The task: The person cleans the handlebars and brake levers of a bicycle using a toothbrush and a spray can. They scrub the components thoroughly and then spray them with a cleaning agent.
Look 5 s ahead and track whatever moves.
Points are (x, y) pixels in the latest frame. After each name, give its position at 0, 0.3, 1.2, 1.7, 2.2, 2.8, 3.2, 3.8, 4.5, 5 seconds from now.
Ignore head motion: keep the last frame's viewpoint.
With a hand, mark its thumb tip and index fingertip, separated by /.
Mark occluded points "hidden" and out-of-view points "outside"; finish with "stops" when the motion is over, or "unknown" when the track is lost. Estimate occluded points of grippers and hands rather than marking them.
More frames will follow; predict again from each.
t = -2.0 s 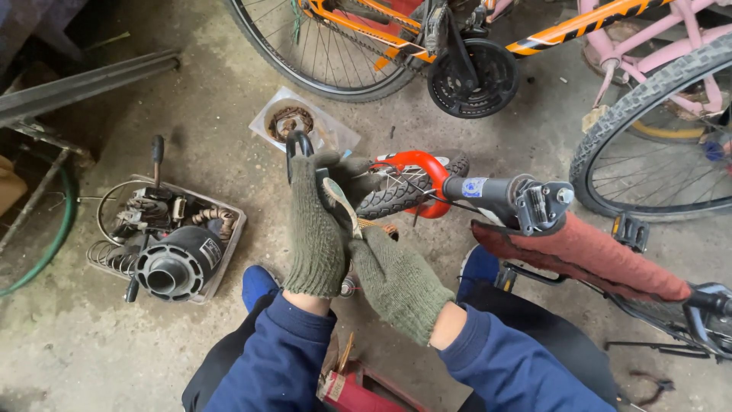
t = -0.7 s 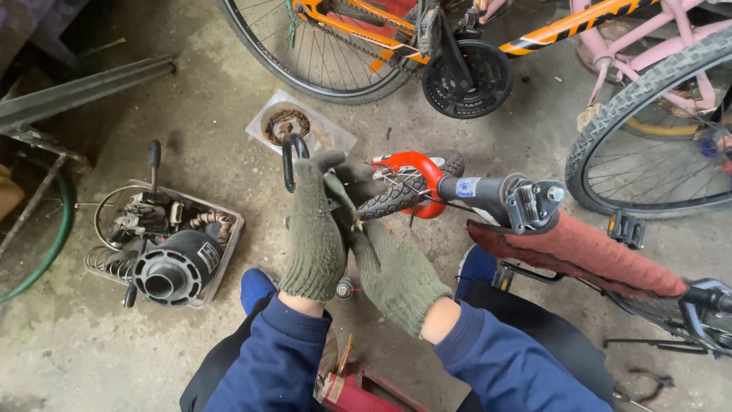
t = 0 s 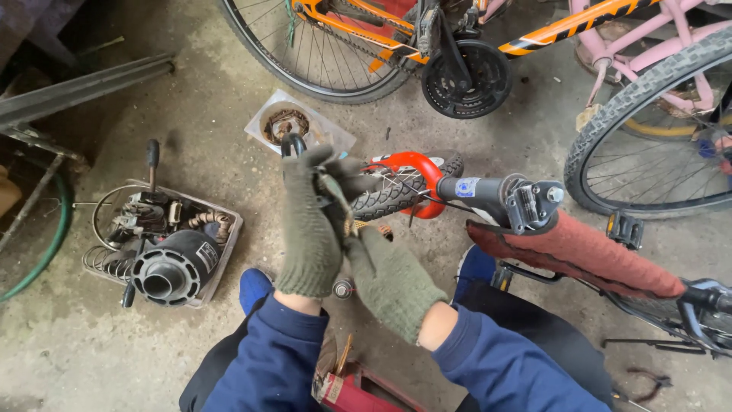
worn toothbrush: (348, 213) (357, 208) (348, 213) (360, 208) (366, 207) (355, 212) (350, 213) (348, 213) (362, 203) (352, 206)
black bicycle handlebar with folding stem: (324, 192) (339, 203) (319, 192) (340, 202) (349, 203) (334, 200) (327, 193) (312, 186) (339, 193) (326, 192)
left hand: (292, 154)/(323, 146) (295, 165)/(330, 146) (271, 158)/(314, 140) (301, 153)/(340, 142) (299, 164)/(332, 144) (301, 163)/(341, 143) (293, 168)/(337, 147) (272, 168)/(308, 144) (303, 168)/(348, 150) (281, 164)/(331, 151)
right hand: (349, 259)/(349, 239) (355, 241)/(358, 216) (346, 257)/(350, 241) (359, 247)/(363, 242) (367, 247)/(362, 241) (364, 256)/(364, 247) (356, 255)/(355, 243) (360, 263)/(352, 239) (365, 238)/(363, 235) (360, 244)/(357, 233)

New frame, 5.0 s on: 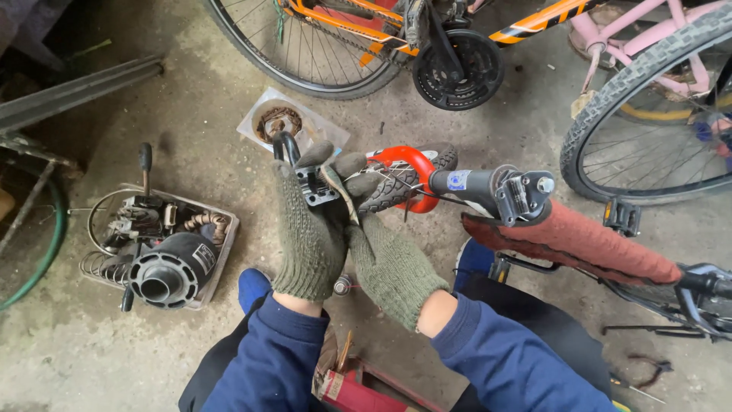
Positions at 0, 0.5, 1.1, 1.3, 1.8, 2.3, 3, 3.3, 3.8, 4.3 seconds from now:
worn toothbrush: (349, 204) (343, 213) (345, 211) (353, 209) (358, 203) (349, 210) (357, 204) (375, 189) (361, 192) (363, 192)
black bicycle handlebar with folding stem: (320, 190) (301, 184) (303, 184) (323, 191) (343, 199) (331, 193) (333, 184) (354, 182) (333, 168) (333, 169)
left hand: (274, 163)/(325, 149) (266, 163)/(302, 153) (267, 157)/(307, 152) (275, 167)/(322, 157) (310, 158)/(357, 159) (300, 161)/(348, 164) (312, 154)/(325, 141) (321, 152)/(326, 129) (311, 153)/(307, 129) (313, 153)/(310, 131)
right hand: (357, 242)/(354, 231) (362, 270)/(347, 236) (360, 262)/(347, 231) (359, 247)/(360, 244) (362, 239)/(358, 230) (357, 252)/(354, 237) (361, 237)/(357, 227) (375, 223)/(367, 220) (364, 231)/(358, 229) (364, 231)/(364, 232)

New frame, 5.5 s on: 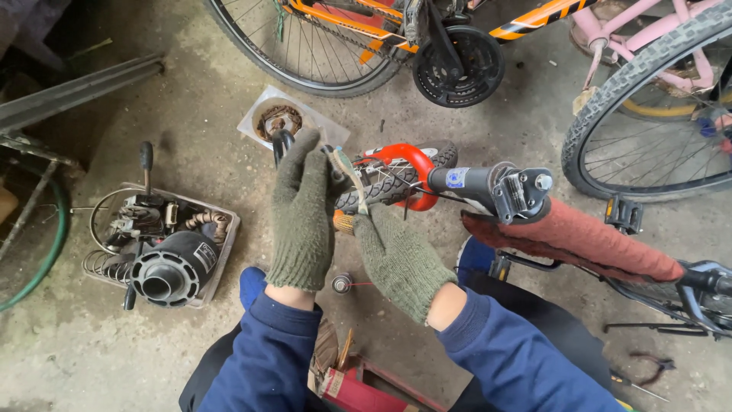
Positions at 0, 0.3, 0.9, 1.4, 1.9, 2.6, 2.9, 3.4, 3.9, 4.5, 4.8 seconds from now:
black bicycle handlebar with folding stem: (335, 172) (351, 179) (354, 179) (354, 179) (352, 179) (336, 168) (339, 169) (336, 168) (339, 170) (330, 165) (329, 164)
left hand: (311, 156)/(309, 137) (330, 161)/(327, 138) (331, 159)/(333, 139) (337, 155)/(335, 134) (332, 160)/(329, 137) (337, 163)/(323, 139) (342, 163)/(324, 135) (337, 162)/(318, 136) (345, 163)/(328, 136) (335, 161)/(320, 136) (334, 159)/(314, 133)
right hand: (362, 229)/(360, 224) (371, 226)/(373, 214) (380, 240)/(370, 211) (376, 237)/(367, 214) (372, 232)/(372, 211) (369, 228)/(367, 215) (368, 227)/(366, 214) (372, 238)/(367, 215) (371, 227)/(364, 210) (367, 229)/(366, 220) (367, 229)/(370, 219)

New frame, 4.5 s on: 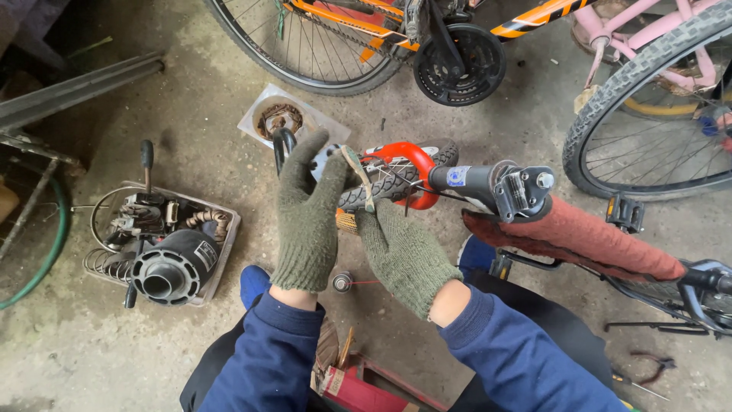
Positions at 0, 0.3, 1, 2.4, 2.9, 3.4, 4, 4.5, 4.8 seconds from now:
left hand: (334, 159)/(319, 134) (333, 158)/(313, 131) (334, 160)/(317, 135) (355, 163)/(338, 134) (340, 160)/(323, 136) (338, 159)/(322, 137) (339, 156)/(322, 136) (351, 155)/(333, 135) (326, 157)/(313, 134)

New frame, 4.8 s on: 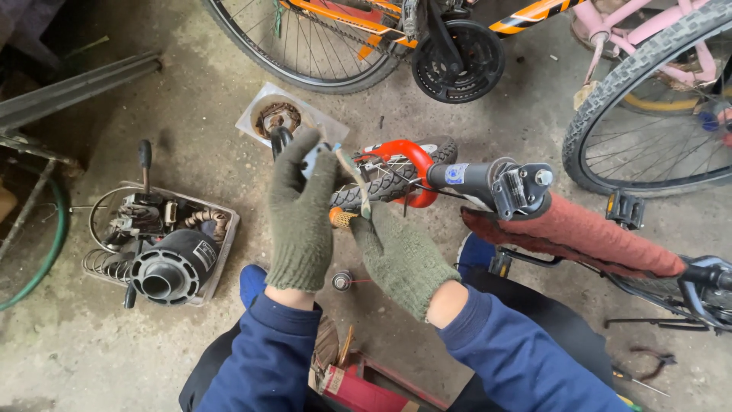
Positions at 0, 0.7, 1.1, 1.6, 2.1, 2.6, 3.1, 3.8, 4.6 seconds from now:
worn toothbrush: (363, 188) (371, 185) (371, 185) (372, 185) (373, 185) (367, 188) (365, 188) (363, 189) (386, 174)
black bicycle handlebar with folding stem: (318, 161) (347, 172) (347, 172) (350, 174) (352, 176) (337, 168) (329, 164) (328, 164) (361, 166)
left hand: (324, 155)/(310, 132) (329, 161)/(320, 131) (324, 159)/(314, 130) (331, 160)/(321, 131) (341, 161)/(332, 130) (321, 157)/(314, 129) (317, 154)/(307, 128) (317, 156)/(304, 129) (350, 170)/(332, 127)
right hand: (360, 231)/(362, 220) (368, 227)/(366, 214) (366, 229)/(362, 212) (368, 231)/(365, 212) (371, 232)/(363, 209) (364, 231)/(361, 212) (364, 239)/(366, 209) (360, 231)/(357, 214) (379, 226)/(373, 200)

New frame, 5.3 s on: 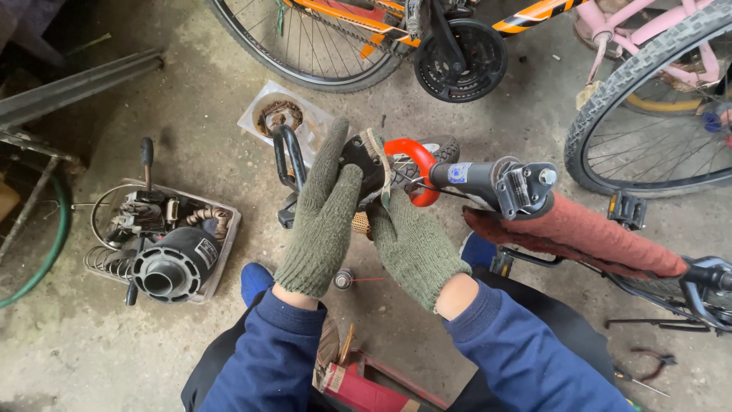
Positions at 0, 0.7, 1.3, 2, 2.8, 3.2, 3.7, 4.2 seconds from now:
worn toothbrush: (387, 173) (374, 184) (364, 189) (360, 189) (348, 198) (349, 197) (356, 192) (354, 192)
black bicycle handlebar with folding stem: (364, 165) (363, 173) (359, 164) (360, 165) (339, 161) (342, 163) (358, 168) (352, 170)
left hand: (352, 167)/(336, 126) (340, 163)/(332, 127) (338, 162)/(320, 128) (345, 157)/(336, 127) (313, 157)/(294, 122) (305, 168)/(302, 129) (311, 156)/(305, 123) (301, 166)/(318, 134)
right hand: (379, 226)/(375, 202) (375, 227)/(373, 209) (369, 231)/(368, 220) (364, 229)/(362, 212) (353, 225)/(361, 217) (364, 227)/(364, 211) (369, 223)/(367, 220) (369, 223)/(367, 218)

